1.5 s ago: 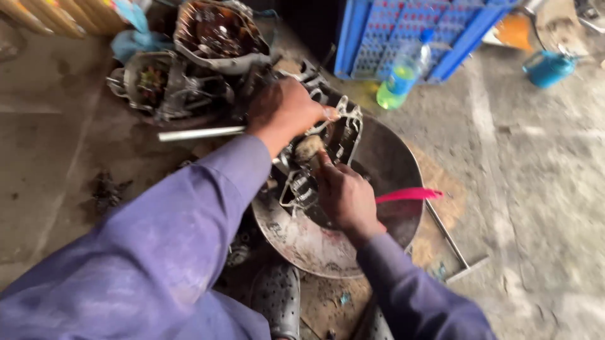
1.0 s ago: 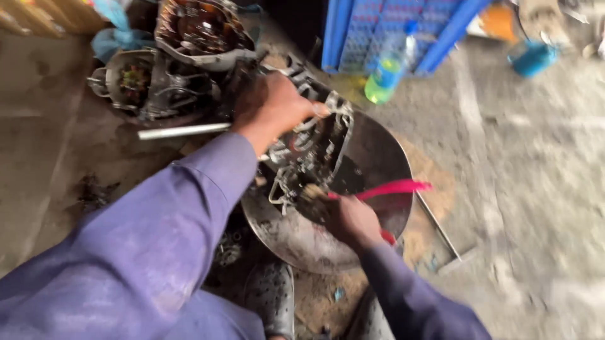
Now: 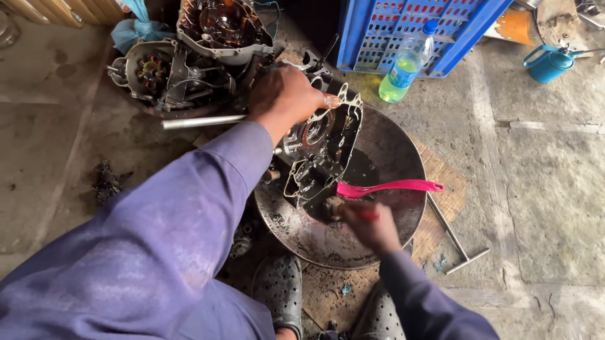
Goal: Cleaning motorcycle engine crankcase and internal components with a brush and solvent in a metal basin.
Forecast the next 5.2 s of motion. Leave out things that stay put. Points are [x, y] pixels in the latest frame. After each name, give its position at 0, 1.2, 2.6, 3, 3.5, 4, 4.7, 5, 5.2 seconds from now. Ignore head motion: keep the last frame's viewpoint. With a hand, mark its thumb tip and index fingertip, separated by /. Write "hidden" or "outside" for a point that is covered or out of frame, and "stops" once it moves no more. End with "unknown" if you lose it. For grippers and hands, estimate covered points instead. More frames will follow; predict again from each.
metal engine crankcase half: [310, 132] [314, 130] [318, 125] [315, 133] [315, 126] [321, 131] stops
red-handled round brush: [361, 213] [404, 171] [331, 191] [365, 154] [344, 169] [349, 169] [356, 169] [352, 168] [361, 160]
left hand: [336, 101]/[303, 104] [341, 97]/[294, 94] [334, 90]/[288, 89] [332, 94]/[293, 98] [336, 93]/[298, 91] [340, 96]/[303, 97] stops
right hand: [342, 209]/[342, 204] [386, 154]/[373, 145] [301, 167]/[314, 145] [331, 132]/[343, 117] [321, 165]/[327, 151] [308, 160]/[315, 146] [317, 165]/[318, 146] [313, 168]/[315, 152] [325, 160]/[327, 148]

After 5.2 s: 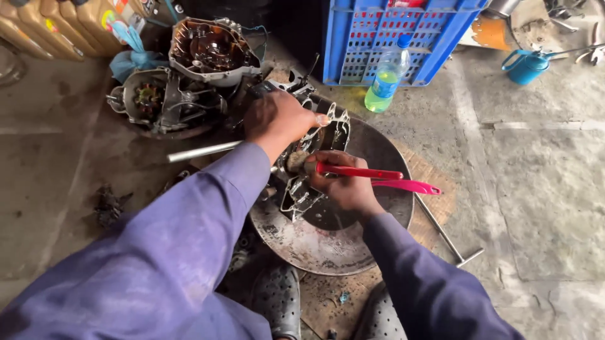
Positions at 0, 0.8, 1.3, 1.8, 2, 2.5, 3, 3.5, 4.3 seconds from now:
red-handled round brush: [344, 170] [334, 198] [337, 177] [344, 184] [338, 190] [344, 202] [330, 219] [325, 195] [329, 207]
left hand: [324, 116]/[286, 113] [321, 115]/[288, 115] [312, 113]/[270, 115] [332, 121]/[292, 115] [334, 123]/[292, 114] [327, 118]/[293, 123] [328, 120]/[291, 118] [332, 135]/[296, 124] [323, 130]/[280, 113]
right hand: [311, 171]/[312, 160] [301, 187]/[299, 180] [307, 175]/[307, 181] [313, 179]/[309, 179] [310, 186]/[306, 182] [316, 188]/[315, 179] [328, 213]/[329, 208] [303, 181]/[294, 181] [304, 197]/[297, 203]

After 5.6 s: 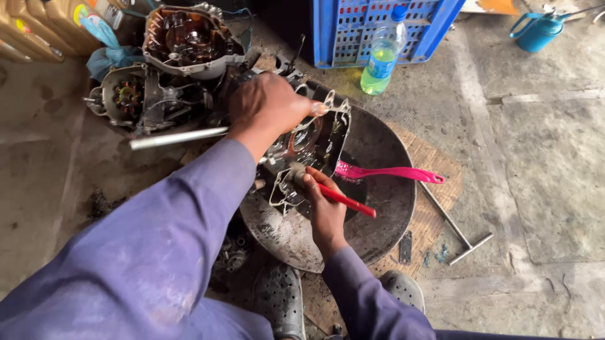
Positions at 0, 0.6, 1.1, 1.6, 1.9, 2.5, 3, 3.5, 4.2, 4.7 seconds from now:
metal engine crankcase half: [301, 138] [288, 139] [279, 139] [280, 142] [281, 143] [282, 140] [281, 143] [279, 141] [283, 142] [291, 139]
red-handled round brush: [333, 195] [338, 209] [299, 229] stops
pink long-handled scrub brush: [389, 171] [389, 171] [358, 181] [344, 199] [347, 181] [358, 193] [365, 218] [349, 167] [332, 143] [345, 161]
left hand: [319, 108]/[282, 115] [298, 101]/[264, 100] [292, 101]/[260, 106] [303, 105]/[268, 99] [306, 104]/[267, 97] [296, 98]/[271, 97] [301, 103]/[270, 100] [300, 88]/[245, 64] [304, 87]/[262, 75] [312, 87]/[273, 71]
right hand: [308, 178]/[307, 170] [325, 203]/[334, 200] [365, 185]/[364, 166] [351, 190]/[350, 204] [356, 183]/[365, 191] [365, 190]/[373, 193] [366, 209]/[375, 209] [347, 148]/[354, 129] [336, 129]/[343, 117] [342, 138]/[351, 129]

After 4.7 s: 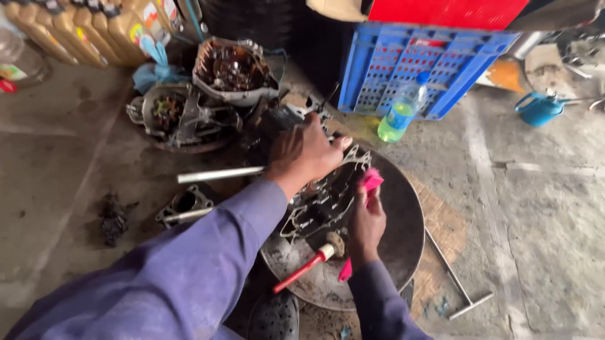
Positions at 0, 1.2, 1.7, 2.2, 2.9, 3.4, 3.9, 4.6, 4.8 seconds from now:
metal engine crankcase half: [317, 182] [313, 182] [312, 183] [311, 179] [316, 180] [304, 179] [316, 193] [311, 174] [315, 174]
pink long-handled scrub brush: [364, 210] [367, 192] [367, 206] [383, 250] [378, 233] [335, 201] [353, 212] [327, 235] [366, 276]
left hand: [344, 141]/[310, 121] [331, 143]/[301, 122] [329, 138]/[297, 131] [338, 136]/[301, 120] [339, 136]/[303, 112] [332, 135]/[298, 114] [344, 143]/[310, 115] [324, 125]/[311, 117] [324, 120]/[297, 113]
right hand: [359, 186]/[367, 178] [357, 172]/[361, 167] [358, 173]/[359, 170] [366, 236]/[373, 240] [367, 211]/[363, 202] [331, 188]/[334, 178] [351, 192]/[355, 187] [317, 223]/[322, 217] [330, 250]/[339, 253]

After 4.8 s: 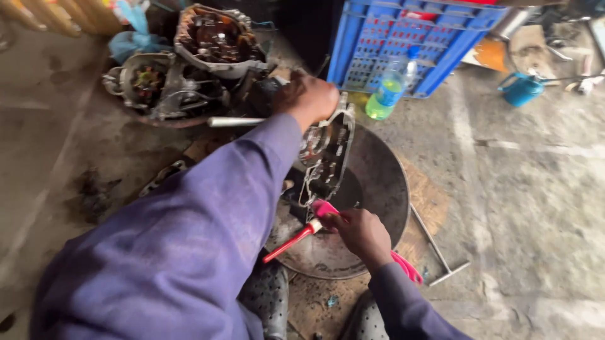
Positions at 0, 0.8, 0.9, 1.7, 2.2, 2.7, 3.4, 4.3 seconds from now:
metal engine crankcase half: [315, 142] [311, 144] [309, 146] [306, 145] [302, 145] [306, 145] [305, 148] [323, 151]
red-handled round brush: [296, 239] [296, 239] [296, 239] [350, 207] [358, 184] stops
pink long-handled scrub brush: [364, 238] [324, 228] [327, 241] [363, 214] [359, 229] [354, 223] [338, 236] [324, 224]
left hand: [326, 86]/[297, 80] [311, 88]/[289, 89] [310, 86]/[290, 89] [301, 92]/[284, 97] [298, 90]/[276, 91] [301, 89]/[273, 89] [311, 86]/[284, 88] [341, 93]/[306, 88]
right hand: [330, 215]/[337, 219] [323, 217]/[321, 220] [319, 231]/[319, 245] [342, 210]/[350, 213] [359, 220]/[358, 230] [344, 208]/[345, 214] [329, 214]/[333, 216] [315, 207]/[313, 212]

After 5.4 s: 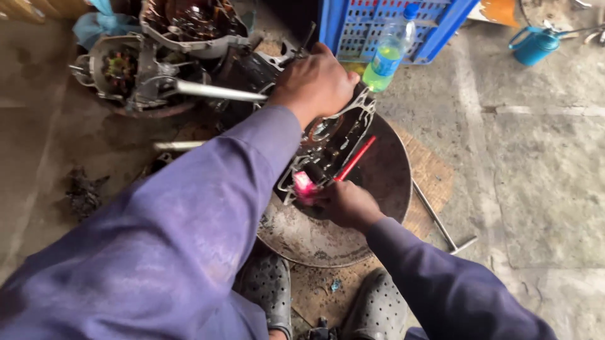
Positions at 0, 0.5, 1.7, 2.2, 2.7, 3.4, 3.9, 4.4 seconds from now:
metal engine crankcase half: [321, 127] [309, 128] [307, 127] [308, 123] [307, 122] [299, 126] [306, 123] [303, 122]
red-handled round brush: [348, 166] [348, 166] [349, 186] [330, 207] [341, 171] [345, 162] [343, 166] [332, 175]
pink long-handled scrub brush: [320, 194] [342, 204] [374, 226] stops
left hand: [350, 71]/[315, 55] [333, 69]/[294, 48] [337, 64]/[303, 54] [331, 62]/[292, 46] [327, 59]/[290, 54] [324, 60]/[303, 65] [323, 55]/[291, 50] [320, 57]/[283, 54]
right hand: [312, 209]/[307, 198] [322, 199]/[324, 204] [338, 185]/[345, 185] [332, 199]/[325, 187] [329, 154]/[330, 146] [329, 151]/[329, 153] [332, 155]/[332, 157] [322, 155]/[315, 152]

